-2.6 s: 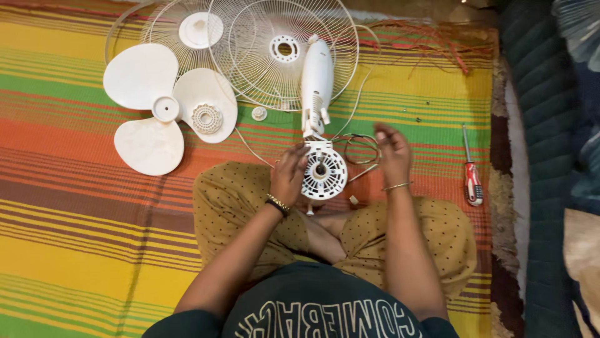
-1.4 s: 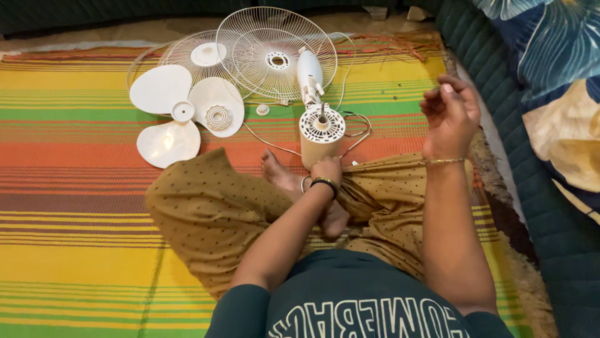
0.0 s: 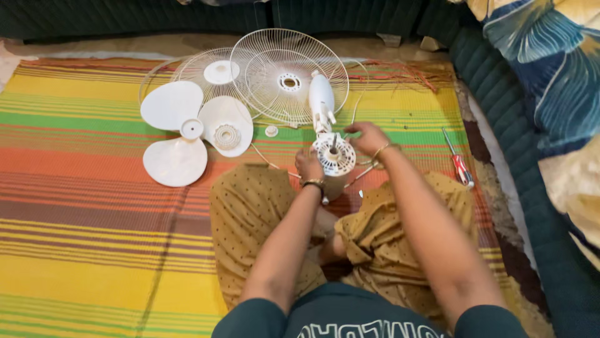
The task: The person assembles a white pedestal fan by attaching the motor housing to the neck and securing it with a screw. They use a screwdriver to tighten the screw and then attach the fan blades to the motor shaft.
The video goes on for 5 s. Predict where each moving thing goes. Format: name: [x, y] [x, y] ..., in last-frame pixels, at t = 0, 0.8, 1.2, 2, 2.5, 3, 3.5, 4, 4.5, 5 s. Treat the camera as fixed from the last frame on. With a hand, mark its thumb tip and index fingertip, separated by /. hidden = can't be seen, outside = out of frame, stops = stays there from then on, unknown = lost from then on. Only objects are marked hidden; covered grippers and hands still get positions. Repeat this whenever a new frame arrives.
white fan motor housing with neck column: [326, 133] [330, 126] [329, 120] [335, 129] [331, 127] [331, 125] [332, 128] [327, 130] [327, 130] [322, 124]
left hand: [313, 144]/[298, 146] [320, 150]/[318, 134] [335, 164]/[307, 136] [350, 216]/[354, 207] [343, 235]/[348, 216] [360, 277]/[388, 262] [339, 239]/[336, 239] [295, 186]/[295, 187] [338, 187]/[334, 184] [324, 158]/[331, 134]
right hand: [345, 141]/[344, 132] [334, 139]/[337, 142] [337, 132]/[340, 134] [335, 138]/[344, 144] [338, 129]/[347, 132] [338, 128]/[347, 131] [336, 134]/[344, 134] [331, 134]/[339, 132] [329, 141]/[334, 138] [328, 145]/[328, 140]

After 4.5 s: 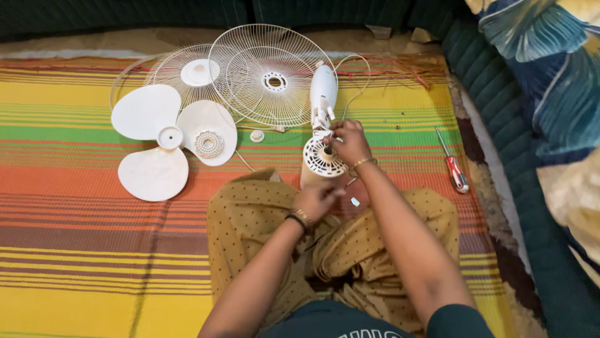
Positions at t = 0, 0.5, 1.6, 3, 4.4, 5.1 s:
white fan motor housing with neck column: [322, 127] [317, 119] [319, 124] [319, 123] [306, 131] [306, 127]
left hand: [337, 191]/[333, 187] [322, 161]/[327, 134] [329, 173]/[330, 167] [315, 154]/[320, 147] [315, 156]/[318, 153] [320, 147]/[322, 145]
right hand: [325, 140]/[331, 137] [325, 146]/[325, 141] [330, 143]/[323, 154] [329, 153]/[325, 145] [332, 180]/[320, 160] [324, 173]/[314, 153]

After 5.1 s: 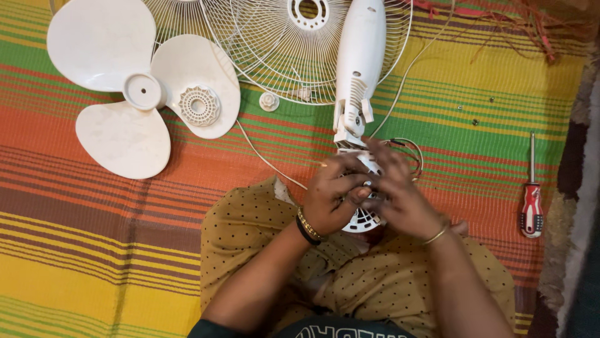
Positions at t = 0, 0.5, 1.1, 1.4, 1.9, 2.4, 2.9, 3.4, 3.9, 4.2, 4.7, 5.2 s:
white fan motor housing with neck column: [351, 130] [356, 125] [347, 116] [327, 119] [305, 121] [298, 137] [321, 126] [291, 159] [289, 170] [288, 166] [278, 163] [286, 166]
left hand: [368, 189]/[370, 178] [346, 173]/[355, 164] [352, 137]/[358, 122] [315, 145]/[351, 117] [308, 163]/[323, 101] [308, 161]/[324, 119] [333, 162]/[341, 138] [352, 230]/[379, 150] [363, 226]/[378, 149] [357, 230]/[376, 145] [356, 230]/[370, 152] [363, 202]/[372, 179]
right hand: [361, 204]/[353, 175] [361, 196]/[360, 188] [356, 217]/[354, 213] [367, 214]/[366, 210] [408, 187]/[401, 184] [435, 189]/[418, 185] [428, 187]/[416, 185] [384, 197]/[375, 191] [379, 190]/[374, 183] [386, 194]/[380, 187] [385, 195]/[380, 189] [371, 192]/[368, 186]

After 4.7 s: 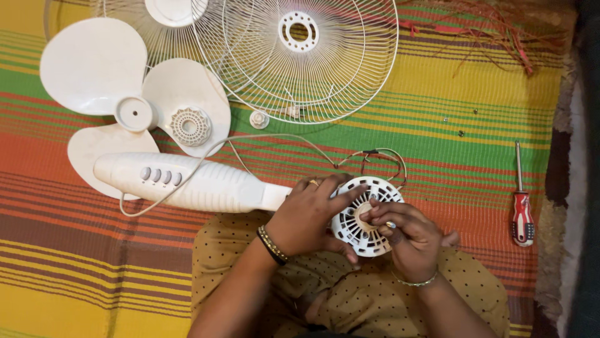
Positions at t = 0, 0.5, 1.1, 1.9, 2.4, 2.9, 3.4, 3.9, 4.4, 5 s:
white fan motor housing with neck column: [272, 197] [280, 199] [278, 198] [270, 205] [268, 205] [266, 205] [263, 207] stops
left hand: [353, 264]/[363, 186] [358, 232]/[366, 209] [354, 219]/[371, 212] [356, 226]/[364, 219] [339, 219]/[354, 215] [338, 215]/[350, 210] [334, 217]/[348, 211] [334, 212]/[347, 207] stops
right hand: [380, 226]/[375, 220] [366, 223]/[363, 217] [374, 224]/[379, 192] [354, 267]/[370, 183] [347, 254]/[388, 174] [341, 251]/[376, 183] [346, 251]/[375, 176] [347, 247]/[370, 170] stops

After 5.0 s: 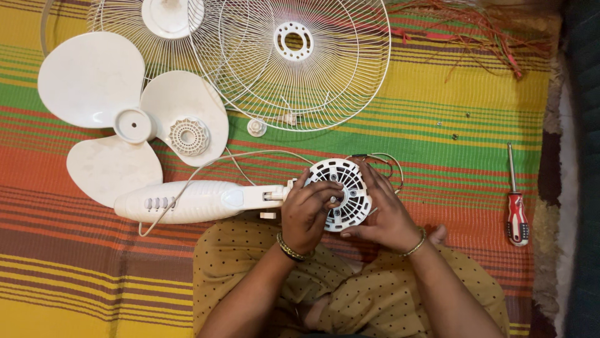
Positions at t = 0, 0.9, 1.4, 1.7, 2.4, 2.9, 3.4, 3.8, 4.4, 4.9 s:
white fan motor housing with neck column: [258, 197] [266, 196] [266, 188] [265, 191] [261, 194] stops
small metal screw: [455, 137] [455, 137] [462, 129] [453, 110] [352, 198] [350, 200] [351, 205] [351, 203] [355, 198] [357, 197]
left hand: [329, 200]/[339, 194] [329, 197]/[337, 192] [331, 197]/[340, 189] [330, 198]/[342, 190] [337, 198]/[342, 191] stops
right hand: [343, 236]/[361, 161] [465, 140]/[468, 134] [456, 132]/[461, 137] [457, 107]/[463, 105] [363, 200]/[360, 191] [360, 198]/[362, 191] [361, 200]/[362, 193] [360, 197]/[362, 191] [365, 195]/[368, 192] [365, 195]/[368, 192]

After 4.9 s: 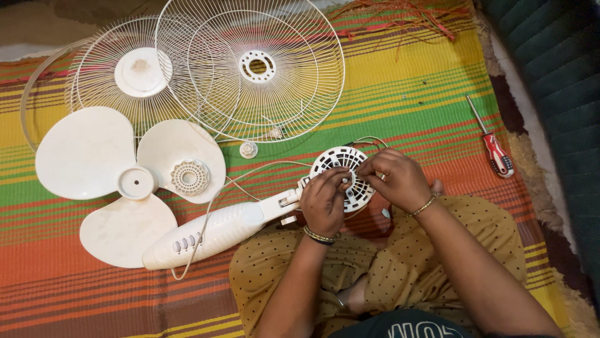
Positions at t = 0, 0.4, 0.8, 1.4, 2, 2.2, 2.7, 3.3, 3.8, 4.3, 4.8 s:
red and white screwdriver: [492, 146] [492, 146] [492, 146] [492, 146] [485, 125] [485, 137] [529, 110] [422, 146] [418, 143] [410, 161] [413, 152]
left hand: [343, 183]/[348, 174] [345, 182]/[348, 175] [347, 182]/[350, 176] [347, 183]/[349, 176] [339, 180]/[341, 174] [340, 179]/[341, 174] [344, 183]/[346, 178] [338, 193]/[346, 180] [340, 192]/[347, 181] [335, 196]/[344, 181] [335, 194]/[347, 180]
right hand: [364, 177]/[366, 173] [363, 175]/[364, 170] [368, 176]/[359, 169] [365, 175]/[362, 169] [481, 118]/[500, 104] [475, 155]/[497, 146] [500, 119]/[531, 86] [449, 166]/[494, 112] [435, 164]/[474, 110] [425, 172]/[447, 129] [412, 176]/[427, 133]

